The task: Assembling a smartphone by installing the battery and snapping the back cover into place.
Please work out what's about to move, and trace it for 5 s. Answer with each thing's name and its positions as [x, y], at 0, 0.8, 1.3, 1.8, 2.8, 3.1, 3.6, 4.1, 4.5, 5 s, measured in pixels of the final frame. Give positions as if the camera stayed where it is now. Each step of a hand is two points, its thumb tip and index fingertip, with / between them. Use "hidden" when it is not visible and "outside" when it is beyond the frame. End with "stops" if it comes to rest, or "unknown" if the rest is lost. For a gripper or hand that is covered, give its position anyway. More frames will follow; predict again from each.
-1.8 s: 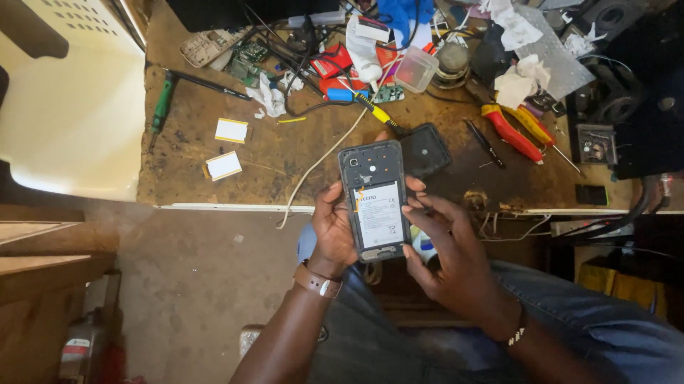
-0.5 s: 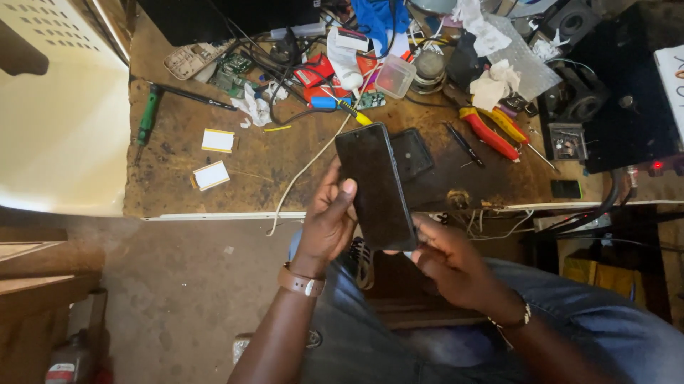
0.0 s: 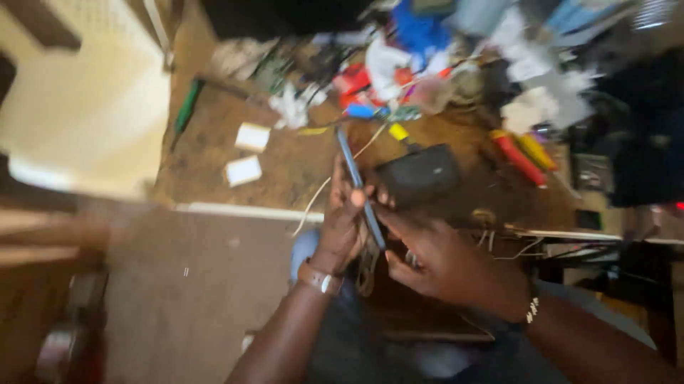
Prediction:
smartphone body with white battery: [360, 189] [316, 166] [312, 165] [334, 171] [366, 188] [370, 189] [381, 187] [392, 196] [415, 201] [359, 157]
black inner phone frame: [362, 189] [322, 165] [316, 165] [346, 170] [381, 190] [385, 191] hidden hidden hidden [361, 156]
left hand: [357, 197]/[346, 150] [323, 179]/[301, 138] [328, 169]/[286, 125] [325, 166]/[312, 134] [370, 186]/[361, 140] [376, 190]/[364, 142] [400, 206]/[372, 145] [414, 217]/[382, 149] [407, 228]/[396, 150] [347, 188]/[315, 129]
right hand: [387, 259]/[368, 206] [360, 234]/[340, 208] [352, 225]/[342, 204] [363, 211]/[369, 209] [382, 162]/[364, 137] [385, 152]/[369, 140] [395, 150]/[388, 143] [419, 163]/[404, 152] [443, 174]/[428, 164] [394, 203]/[385, 165]

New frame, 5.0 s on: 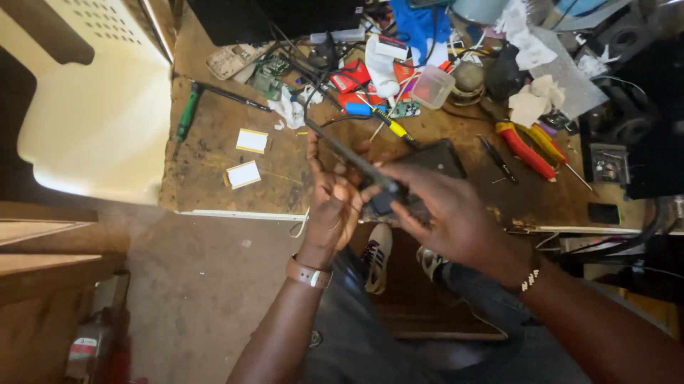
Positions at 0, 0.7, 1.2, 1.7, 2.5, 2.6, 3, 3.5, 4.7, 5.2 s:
smartphone body with white battery: [353, 159] [341, 171] [344, 174] [344, 172] [358, 177] [361, 178] [367, 174] [375, 187] [391, 167] [399, 174]
black inner phone frame: [355, 158] [344, 170] [347, 173] [346, 171] [361, 176] [364, 177] [377, 173] [381, 180] hidden hidden
left hand: [341, 191]/[310, 132] [343, 178]/[318, 143] [355, 182]/[324, 143] [362, 187]/[318, 137] [372, 191]/[314, 130] [370, 188]/[319, 131] [392, 221]/[328, 132] [404, 229]/[337, 139] [399, 218]/[362, 144] [398, 223]/[369, 149]
right hand: [390, 204]/[378, 167] [380, 213]/[346, 180] [390, 218]/[365, 194] [390, 219]/[376, 205] [387, 228]/[382, 198] [386, 224]/[386, 205] [391, 209]/[399, 207] [380, 186]/[362, 126] [431, 135]/[412, 110] [450, 138]/[427, 125]

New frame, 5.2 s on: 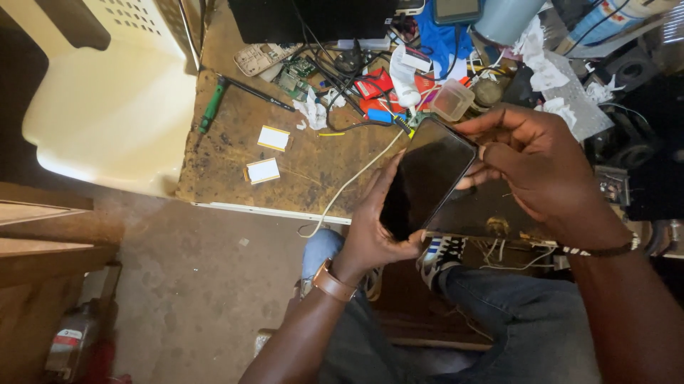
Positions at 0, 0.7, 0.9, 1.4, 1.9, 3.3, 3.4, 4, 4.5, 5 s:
smartphone body with white battery: [426, 179] [394, 183] [399, 185] [390, 185] [375, 175] [368, 171] [369, 170] [369, 170] [375, 172] [367, 170]
black inner phone frame: hidden [403, 178] [408, 181] [417, 186] [438, 158] hidden hidden hidden hidden hidden
left hand: [421, 227]/[399, 153] [413, 217]/[413, 195] [404, 209]/[416, 180] [399, 206]/[412, 176] [360, 198]/[366, 194] [357, 187]/[376, 161] [359, 185]/[380, 161] [355, 184]/[371, 164] [360, 183]/[381, 164] [351, 179]/[377, 162]
right hand: [479, 148]/[458, 134] [394, 188]/[398, 113] [398, 185]/[403, 108] [407, 183]/[411, 113] [448, 153]/[446, 101] [395, 191]/[366, 164] [395, 195]/[361, 168] [399, 196]/[369, 161] [398, 192]/[360, 167] [394, 198]/[357, 182]

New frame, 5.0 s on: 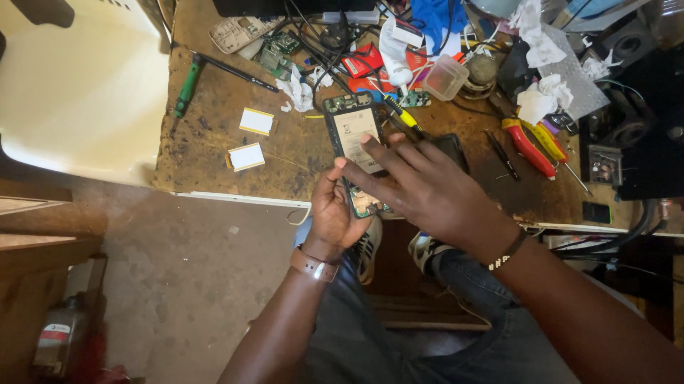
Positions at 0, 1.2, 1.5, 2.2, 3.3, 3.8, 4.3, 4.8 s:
smartphone body with white battery: [357, 154] [363, 154] [361, 153] [364, 157] [339, 141] [345, 146] [364, 146] [377, 163]
black inner phone frame: hidden [395, 157] [395, 151] [423, 164] [423, 169] [424, 157] stops
left hand: [340, 164]/[367, 146] [368, 176]/[371, 135] [342, 191]/[348, 172] [342, 176]/[370, 151] [315, 153]/[354, 107] [347, 167]/[352, 140] [355, 157]/[376, 138] [353, 164]/[401, 137]
right hand: [385, 184]/[346, 167] [384, 174]/[393, 177] [379, 165]/[388, 171] [412, 175]/[408, 129] [451, 187]/[422, 130] unknown

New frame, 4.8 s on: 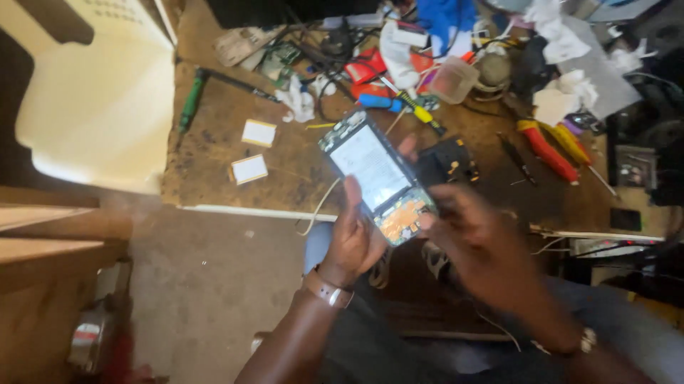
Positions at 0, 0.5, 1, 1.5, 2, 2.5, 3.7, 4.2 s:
smartphone body with white battery: [377, 177] [440, 261] [409, 218] [407, 220] [405, 218] [405, 220] [402, 215] [402, 215]
left hand: [351, 180]/[403, 148] [413, 263]/[448, 231] [410, 225]/[428, 193] [404, 225]/[420, 196] [391, 230]/[402, 212] [392, 225]/[402, 205] [394, 216]/[411, 191] [397, 216]/[419, 193]
right hand: [426, 222]/[424, 201] [443, 219]/[444, 213] [450, 203]/[439, 192] [442, 212]/[435, 203] [433, 213]/[432, 206] [441, 211]/[446, 193] [423, 206]/[425, 209] [425, 204]/[427, 211]

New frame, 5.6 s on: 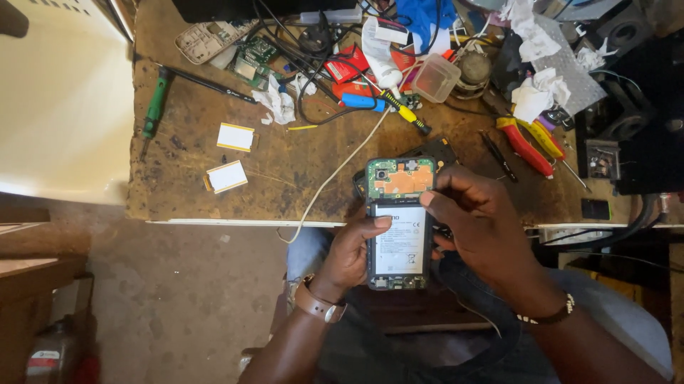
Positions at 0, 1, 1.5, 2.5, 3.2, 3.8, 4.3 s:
smartphone body with white battery: [400, 223] [382, 232] [381, 237] [373, 249] [371, 251] [372, 251] [376, 254]
left hand: [383, 221]/[400, 203] [381, 215]/[391, 158] [376, 222]/[392, 171] [365, 243]/[413, 164] [361, 244]/[416, 171] [364, 245]/[416, 170] [370, 248]/[405, 188]
right hand: [423, 196]/[432, 212] [411, 209]/[403, 146] [402, 224]/[404, 157] [398, 247]/[389, 188] stops

